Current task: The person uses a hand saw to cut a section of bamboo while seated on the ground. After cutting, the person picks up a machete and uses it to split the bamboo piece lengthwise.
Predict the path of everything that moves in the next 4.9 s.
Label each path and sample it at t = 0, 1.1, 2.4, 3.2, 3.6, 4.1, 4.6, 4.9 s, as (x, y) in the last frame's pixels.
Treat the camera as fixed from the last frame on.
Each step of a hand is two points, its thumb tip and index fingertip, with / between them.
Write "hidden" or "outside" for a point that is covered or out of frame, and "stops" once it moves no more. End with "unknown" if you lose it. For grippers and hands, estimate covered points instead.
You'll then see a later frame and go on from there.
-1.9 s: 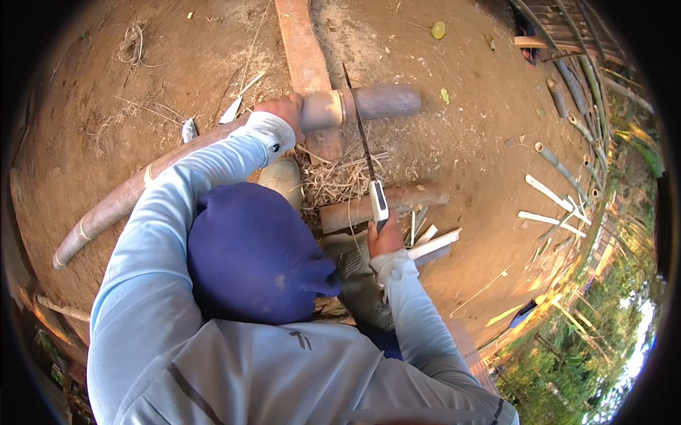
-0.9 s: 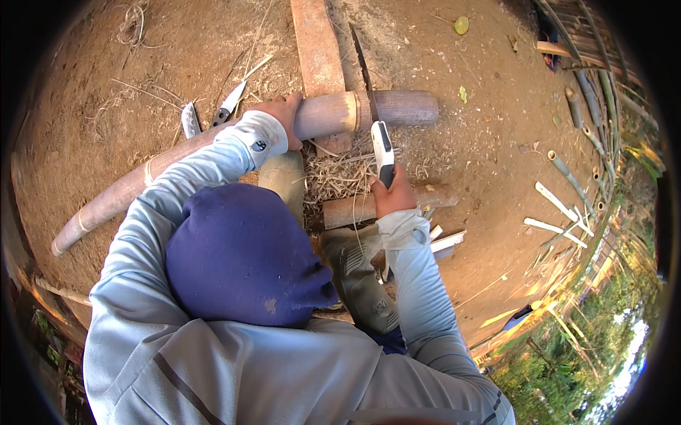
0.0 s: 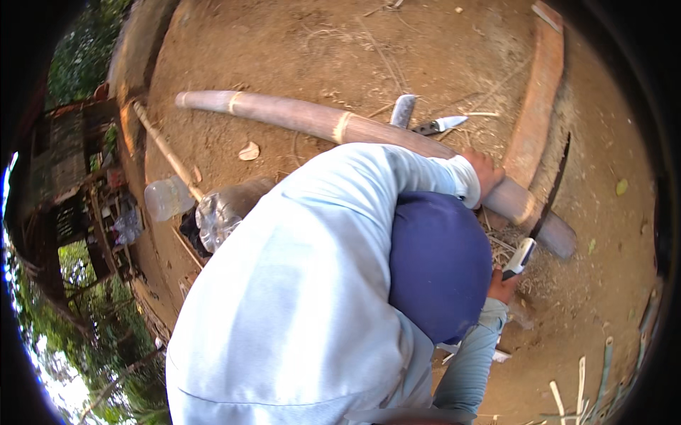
long bamboo pole with cut-out slots: (367, 131) (362, 131) (373, 116) (375, 109) (337, 99) (370, 107) (396, 119) (389, 114)
folding saw with black and white handle: (528, 244) (528, 242) (537, 219) (517, 260) (523, 246) (499, 283) (522, 235) (505, 265)
left hand: (477, 200)/(493, 175) (475, 199)/(491, 171) (480, 187)/(499, 162) (485, 186)/(504, 155) (485, 182)/(502, 154) (485, 184)/(504, 159) stops
right hand: (499, 266)/(519, 263) (500, 261)/(518, 259) (510, 250)/(526, 248) (490, 288)/(503, 288) (489, 285)/(502, 286) (475, 301)/(486, 302) (491, 276)/(499, 278) (482, 287)/(491, 290)

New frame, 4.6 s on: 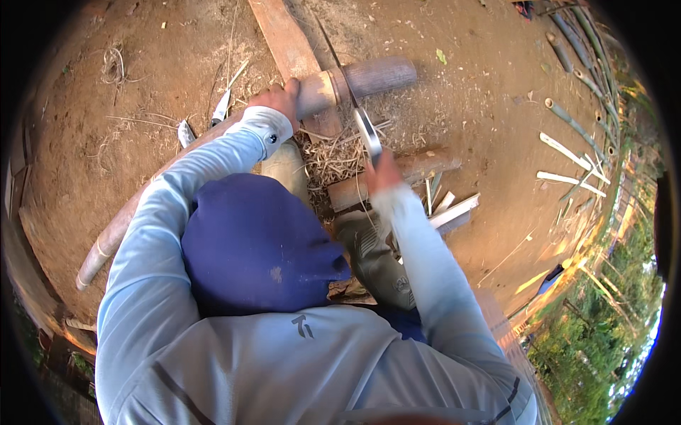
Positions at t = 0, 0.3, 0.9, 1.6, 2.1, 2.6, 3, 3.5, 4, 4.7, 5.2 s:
long bamboo pole with cut-out slots: (186, 152) (178, 154) (184, 157) (147, 200) (311, 113) (313, 112) (308, 104) (258, 120) (284, 112) (187, 195) (261, 147)
folding saw with black and white handle: (361, 117) (375, 151) (361, 109) (375, 144) (460, 131) (427, 137) (423, 137) (438, 112) (438, 112) (438, 112) (421, 126)
left hand: (292, 118)/(293, 86) (293, 121)/(294, 87) (290, 114)/(290, 84) (295, 142)/(287, 103) (298, 139)/(287, 112) (296, 139)/(284, 115) (295, 135)/(281, 103) (276, 119)/(259, 103) (277, 142)/(259, 118) (239, 170)/(235, 164) (208, 174)/(204, 169)
right hand: (371, 170)/(383, 164) (377, 184)/(388, 177) (363, 158)/(378, 149) (373, 192)/(386, 177) (431, 170)/(447, 162) (421, 178)/(437, 161) (420, 174)/(441, 161) (395, 54)/(401, 56) (401, 64)/(402, 80) (388, 123)/(404, 111) (413, 172)/(438, 162)

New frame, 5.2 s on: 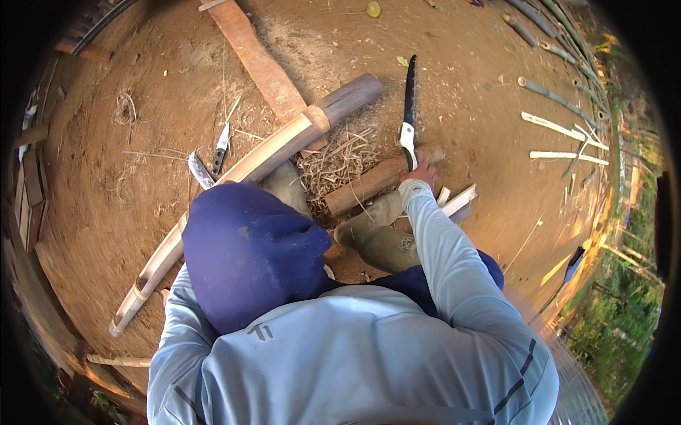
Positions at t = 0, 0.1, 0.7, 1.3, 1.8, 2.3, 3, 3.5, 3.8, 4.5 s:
folding saw with black and white handle: (406, 133) (403, 133) (465, 196) (538, 138) (488, 84) (266, 202) (362, 231) hidden hidden (152, 251)
left hand: (217, 197)/(214, 195) (214, 198)/(211, 196) (197, 207)/(193, 205) (203, 204)/(197, 200) (164, 199)/(157, 197) (166, 338)/(97, 292) (174, 409)/(145, 392) outside/(115, 393) outside/(111, 409) (153, 377)/(138, 339)
right hand: (402, 172)/(424, 158) (399, 172)/(422, 162) (436, 203)/(443, 208) (548, 155)/(532, 142) (516, 130)/(480, 134) (278, 312)/(295, 269) (333, 408)/(340, 323) unknown

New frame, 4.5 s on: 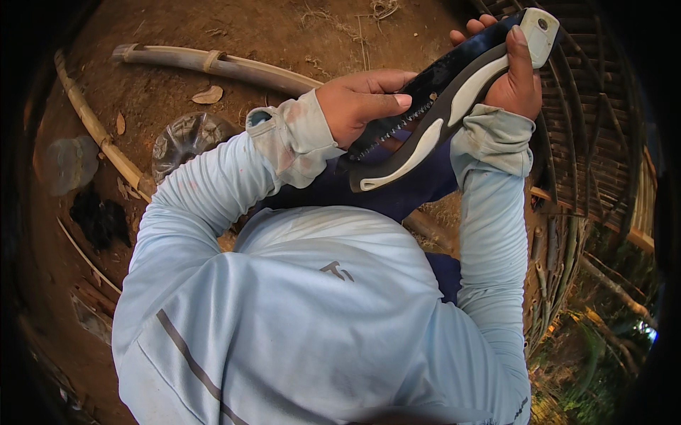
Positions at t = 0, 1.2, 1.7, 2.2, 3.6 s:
folding saw with black and white handle: (452, 101) (397, 35) (187, 131) (236, 96) (249, 107)
small knife with black handle: (386, 100) (386, 100) (386, 100) (386, 100) (354, 104)
left hand: (411, 102)/(432, 91) (376, 91)/(374, 48) (176, 182)/(159, 157) (239, 108)/(225, 80) (337, 114)/(339, 100)
right hand: (517, 34)/(491, 23) (538, 46)/(520, 24) (513, 162)/(510, 159) (500, 198)/(497, 196) (445, 215)/(445, 212)

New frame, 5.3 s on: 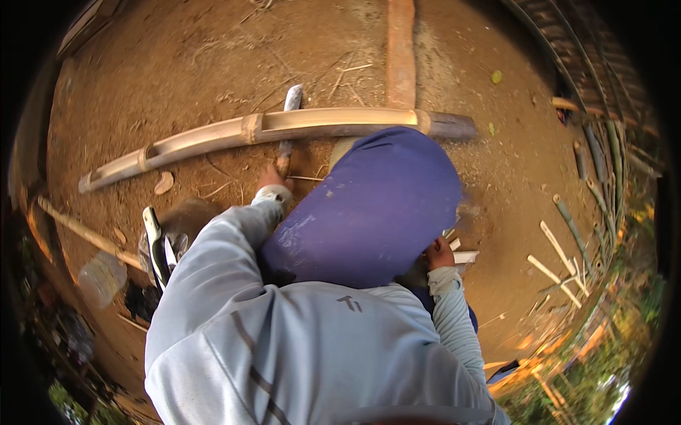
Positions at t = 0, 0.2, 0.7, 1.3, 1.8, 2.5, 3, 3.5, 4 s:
long bamboo pole with cut-out slots: (271, 125) (271, 125) (271, 125) (271, 125) (271, 125) (309, 119) (310, 89) (487, 30) hidden
machete with wooden handle: (286, 143) (281, 152) (274, 191) (539, 68) (559, 217) (474, 136) (543, 138) (541, 256) (503, 351)
left hand: (292, 180)/(279, 172) (271, 192)/(263, 183) (262, 237)/(255, 231) (448, 116)/(453, 77) (355, 106)/(348, 93) (219, 120)/(224, 127) (217, 87)/(230, 79) unknown
right hand: (425, 242)/(427, 236) (415, 228)/(420, 220) (402, 225)/(408, 215) (519, 143)/(504, 114) (515, 201)/(516, 192) (453, 125)/(451, 137) (507, 139)/(498, 144) (521, 233)/(509, 219) (485, 321)/(471, 310)

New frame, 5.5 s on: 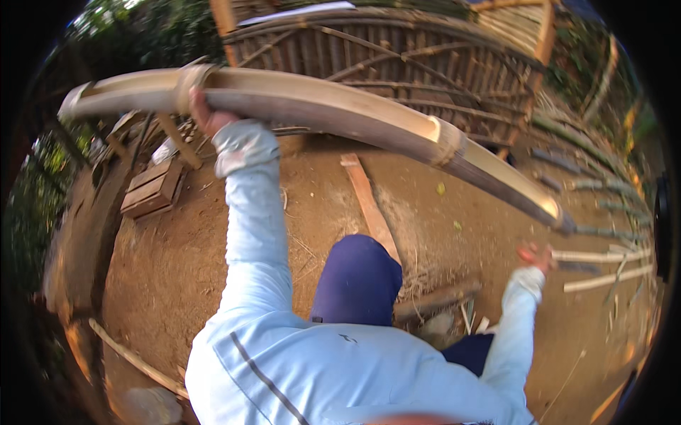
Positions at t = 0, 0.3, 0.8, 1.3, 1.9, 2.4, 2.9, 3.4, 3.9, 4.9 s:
long bamboo pole with cut-out slots: (330, 108) (402, 160) (419, 185) (384, 218) (421, 222) (475, 179) (486, 171) (491, 213) (532, 271) (532, 269)
machete with wooden handle: (569, 256) (461, 212) (485, 221) (498, 231) (505, 231) (508, 200) (508, 200) (492, 245) (530, 286) (544, 286)
left hand: (192, 92)/(199, 75) (176, 151)/(183, 118) (224, 184)/(245, 152) (168, 233)/(173, 194) (219, 219)/(210, 181) (305, 196)/(289, 165) (343, 169)/(316, 138) (430, 238)/(402, 191) (450, 322)/(459, 258) (425, 359)/(477, 294)
right hand: (552, 248)/(547, 247) (482, 200)/(471, 195) (479, 211)/(465, 198) (491, 226)/(479, 218) (497, 224)/(488, 216) (501, 195)/(493, 190) (494, 195)/(487, 193) (468, 250)/(455, 238) (509, 297)/(485, 270) (511, 311)/(502, 299)

